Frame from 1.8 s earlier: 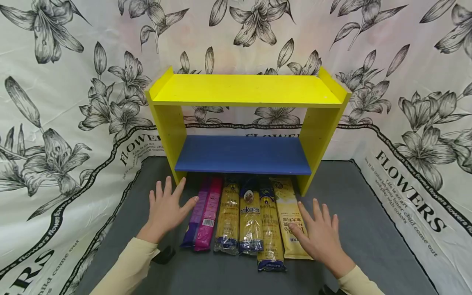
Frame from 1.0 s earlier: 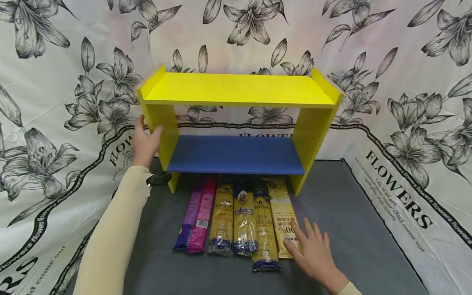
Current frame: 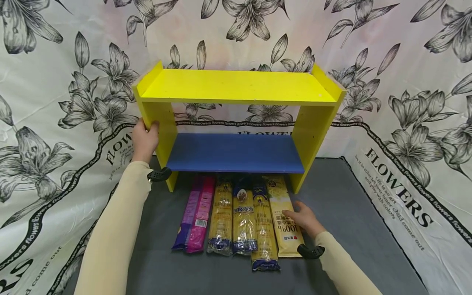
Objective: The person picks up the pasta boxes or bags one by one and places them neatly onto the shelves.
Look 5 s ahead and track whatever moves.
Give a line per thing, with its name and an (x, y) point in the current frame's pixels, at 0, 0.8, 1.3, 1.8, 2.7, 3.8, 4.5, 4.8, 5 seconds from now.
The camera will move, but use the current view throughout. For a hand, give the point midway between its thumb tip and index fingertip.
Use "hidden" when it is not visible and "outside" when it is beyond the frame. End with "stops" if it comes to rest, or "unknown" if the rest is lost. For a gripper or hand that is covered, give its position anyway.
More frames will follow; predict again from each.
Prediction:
cream-yellow 100% pasta bag: (283, 216) (282, 215) (281, 215) (283, 222) (248, 219) (207, 96) stops
right hand: (293, 206) (289, 212) (289, 213) (290, 223) (260, 216) (217, 91) (225, 86) (217, 108) (209, 119)

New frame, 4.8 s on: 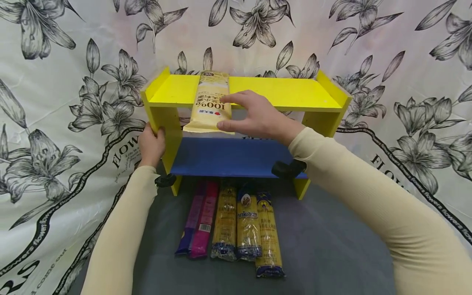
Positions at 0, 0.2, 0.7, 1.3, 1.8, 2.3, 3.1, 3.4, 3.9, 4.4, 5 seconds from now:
cream-yellow 100% pasta bag: (211, 100) (211, 100) (205, 98) (181, 90) (175, 90) (169, 89) stops
right hand: (224, 112) (216, 123) (207, 116) (180, 107) unknown

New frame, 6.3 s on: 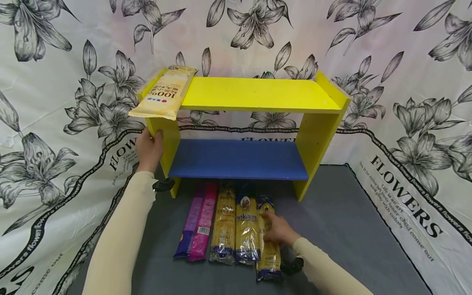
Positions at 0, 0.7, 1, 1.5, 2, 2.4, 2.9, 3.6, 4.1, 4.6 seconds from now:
spaghetti bag with navy patterned ends: (268, 236) (276, 243) (286, 246) (285, 210) (250, 158) (245, 119) (237, 104) (220, 100) (218, 102) (215, 99)
right hand: (267, 225) (278, 235) (287, 234) (285, 193) (253, 139) (249, 103) (243, 87) (238, 85) (222, 110) (214, 116)

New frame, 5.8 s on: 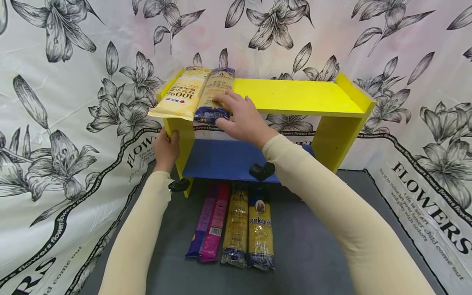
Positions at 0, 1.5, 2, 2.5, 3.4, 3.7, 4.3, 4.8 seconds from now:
right hand: (220, 108) (290, 199) (273, 220) (264, 217) (258, 219) (259, 221) (259, 225) (262, 234)

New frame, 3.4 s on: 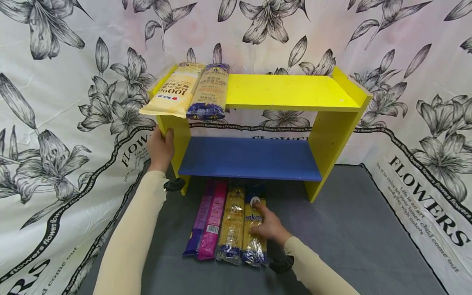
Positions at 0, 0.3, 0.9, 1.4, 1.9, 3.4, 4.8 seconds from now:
blue Ankara spaghetti bag: (255, 225) (254, 224) (253, 226) (256, 234) (269, 249) (327, 189) (265, 106)
right hand: (255, 217) (257, 218) (257, 222) (259, 231) (273, 247) (332, 196) (270, 101)

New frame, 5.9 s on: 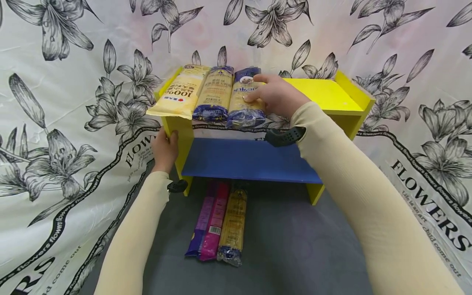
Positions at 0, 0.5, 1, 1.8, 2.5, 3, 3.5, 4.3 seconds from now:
right hand: (253, 88) (250, 92) (243, 114) (242, 106) (299, 120) (290, 183) (264, 214) (235, 218)

